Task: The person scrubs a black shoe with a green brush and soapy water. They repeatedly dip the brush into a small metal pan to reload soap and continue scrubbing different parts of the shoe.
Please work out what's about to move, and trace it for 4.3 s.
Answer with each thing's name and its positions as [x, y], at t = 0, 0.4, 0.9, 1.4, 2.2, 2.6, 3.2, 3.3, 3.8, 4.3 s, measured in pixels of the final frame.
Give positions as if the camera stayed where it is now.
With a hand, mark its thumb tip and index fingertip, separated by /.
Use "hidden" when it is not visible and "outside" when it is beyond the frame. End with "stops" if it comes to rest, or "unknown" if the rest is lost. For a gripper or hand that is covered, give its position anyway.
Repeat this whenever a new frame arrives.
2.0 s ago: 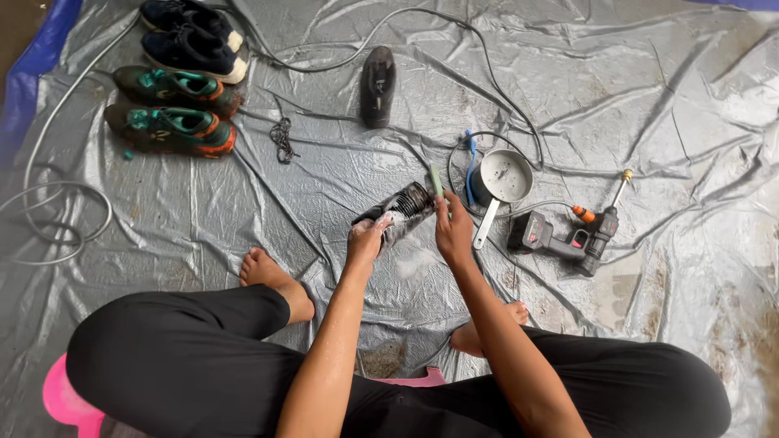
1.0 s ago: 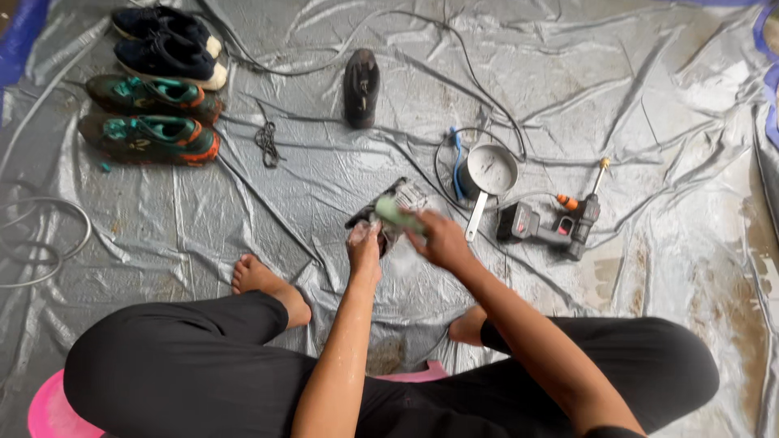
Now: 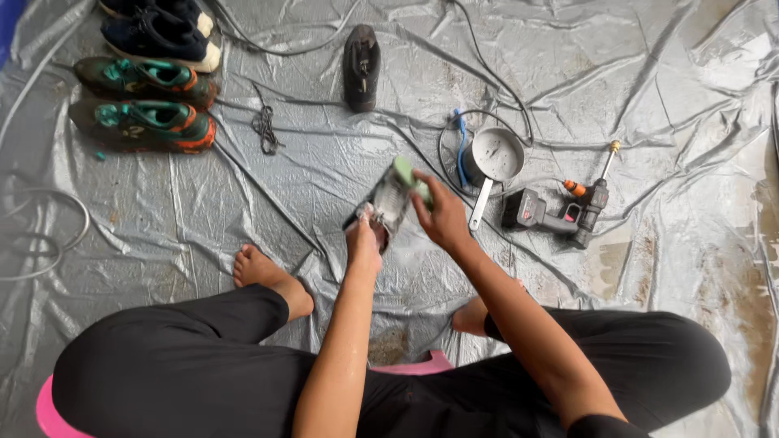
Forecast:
soapy black shoe: [385, 204] [388, 213] [387, 217] [404, 225] [398, 223] [397, 237] [389, 236] [392, 236] [391, 238] [403, 214]
green scrub brush: [413, 180] [398, 216] [421, 194] [414, 208] [427, 198] [409, 220] [396, 223] [412, 213] [388, 218] [429, 197]
left hand: [368, 205]/[374, 206] [366, 210]/[370, 212] [378, 205]/[380, 207] [374, 200]/[383, 206] [359, 216]/[359, 203] [362, 210]/[360, 198] [356, 202]/[377, 206] [356, 214]/[356, 203] [353, 207]/[357, 196] [398, 195]/[392, 194]
right hand: [410, 194]/[411, 175] [399, 232]/[399, 217] [416, 208]/[419, 191] [413, 224]/[415, 208] [425, 212]/[429, 199] [408, 236]/[406, 223] [397, 238]/[393, 220] [412, 226]/[409, 213] [387, 231]/[385, 218] [424, 212]/[432, 197]

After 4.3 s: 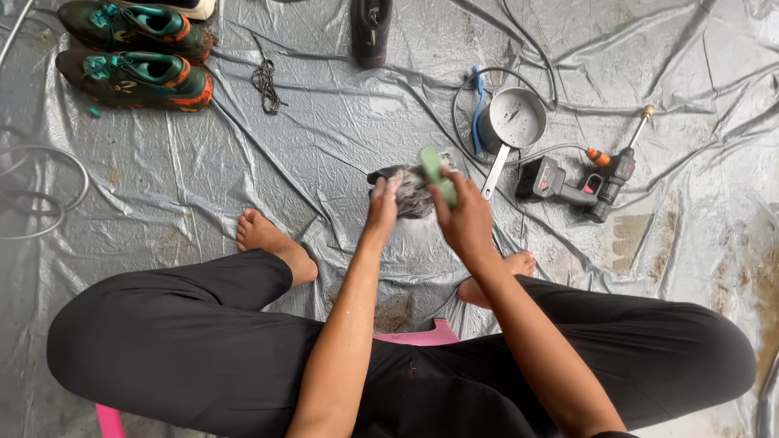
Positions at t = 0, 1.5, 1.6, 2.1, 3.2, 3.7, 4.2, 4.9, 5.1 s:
soapy black shoe: [409, 192] [391, 175] [389, 178] [402, 187] [408, 189] [410, 187] [402, 190] [412, 197] [414, 198]
green scrub brush: [437, 175] [403, 189] [391, 201] [432, 163] [512, 141] [491, 144] [453, 179] [461, 192] [451, 196]
left hand: [405, 172]/[398, 170] [373, 180]/[385, 188] [367, 177]/[379, 185] [385, 185]/[389, 195] [427, 206]/[407, 167] [441, 210]/[426, 169] [417, 215]/[407, 169] [448, 233]/[426, 173] [444, 235]/[425, 173]
right hand: [432, 191]/[440, 175] [404, 210]/[409, 192] [402, 211]/[405, 195] [424, 174]/[437, 154] [519, 145]/[525, 141] [516, 135]/[505, 130] [449, 149]/[469, 168] [474, 161]/[481, 173] [468, 165]/[478, 175]

